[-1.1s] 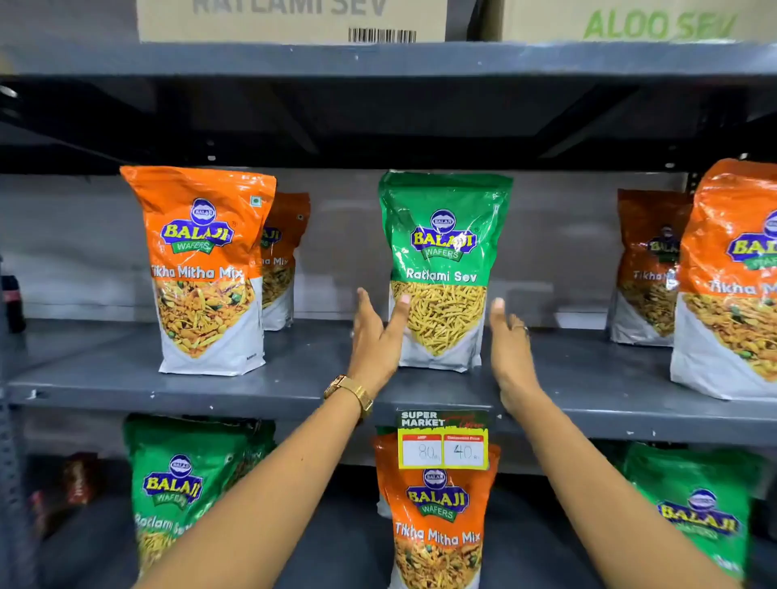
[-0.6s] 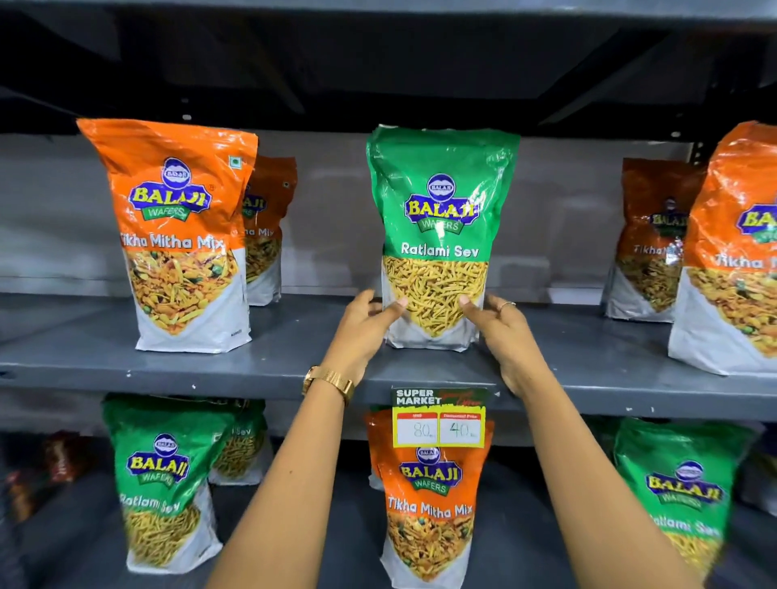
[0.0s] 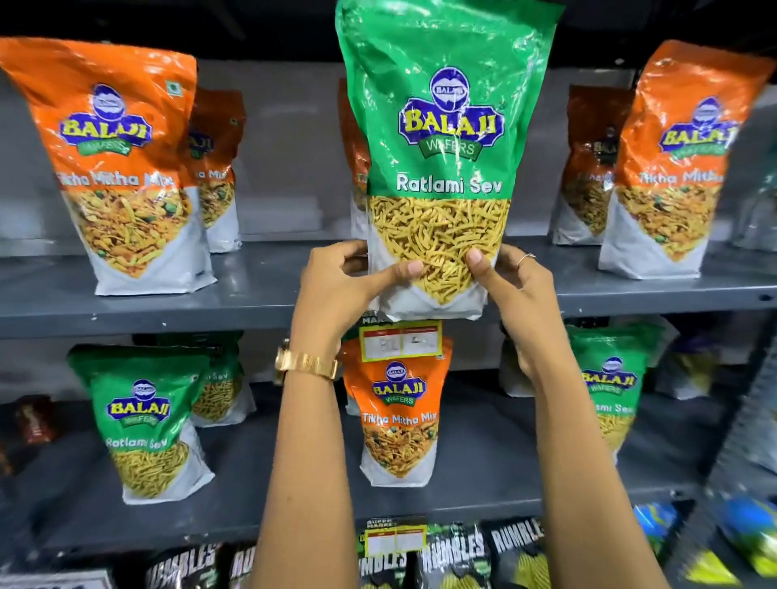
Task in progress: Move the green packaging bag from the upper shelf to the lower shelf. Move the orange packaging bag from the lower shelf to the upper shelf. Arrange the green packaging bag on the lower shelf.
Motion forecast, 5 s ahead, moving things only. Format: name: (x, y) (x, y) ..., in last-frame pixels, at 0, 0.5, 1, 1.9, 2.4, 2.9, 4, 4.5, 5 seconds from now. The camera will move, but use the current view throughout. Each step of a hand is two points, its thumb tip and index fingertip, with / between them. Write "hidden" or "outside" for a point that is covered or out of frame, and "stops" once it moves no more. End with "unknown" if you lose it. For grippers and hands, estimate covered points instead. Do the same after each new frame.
green Balaji Ratlami Sev bag: (439, 158) (595, 329) (509, 414) (495, 397) stops
orange Balaji Tikha Mitha Mix bag: (398, 410) (398, 410) (398, 410) (398, 410) (379, 428) (331, 473) (386, 171) stops
left hand: (425, 263)/(401, 257) (533, 431)/(523, 401) (489, 479)/(471, 455) (391, 444)/(345, 437) (372, 497)/(352, 467) outside/(304, 523) (361, 242)/(352, 220) (364, 244)/(360, 232) (352, 240)/(331, 219)
right hand: (470, 255)/(464, 248) (582, 453)/(586, 403) (518, 478)/(537, 439) (420, 451)/(427, 440) (397, 475)/(412, 473) (353, 553)/(376, 519) (412, 222)/(423, 240) (418, 249)/(423, 231) (428, 243)/(443, 220)

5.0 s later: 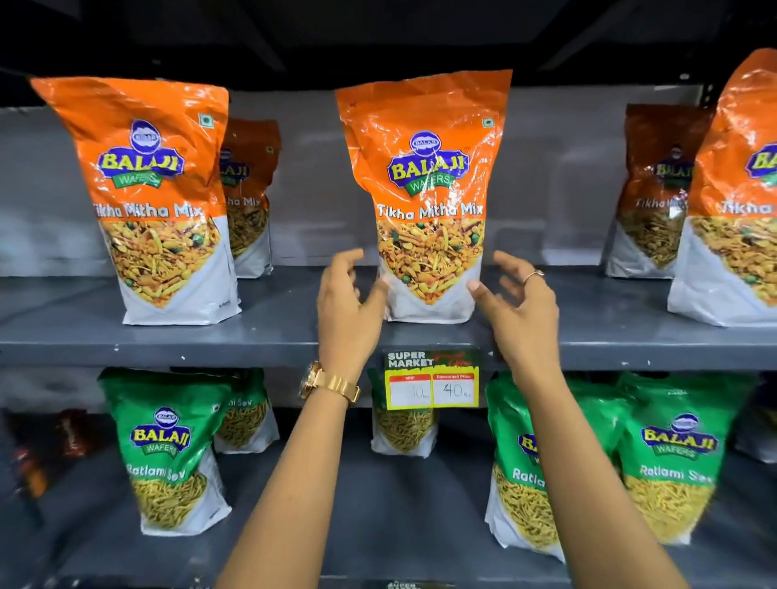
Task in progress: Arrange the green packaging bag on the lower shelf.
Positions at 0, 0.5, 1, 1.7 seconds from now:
green Balaji Ratlami Sev bag: (534, 461) (534, 461) (504, 456) (414, 449)
left hand: (387, 277)/(366, 253) (497, 493)/(479, 457) (500, 507)/(467, 484) (407, 501)/(383, 484)
right hand: (472, 282)/(490, 256) (570, 488)/(589, 486) (512, 482)/(520, 486) (429, 485)/(438, 482)

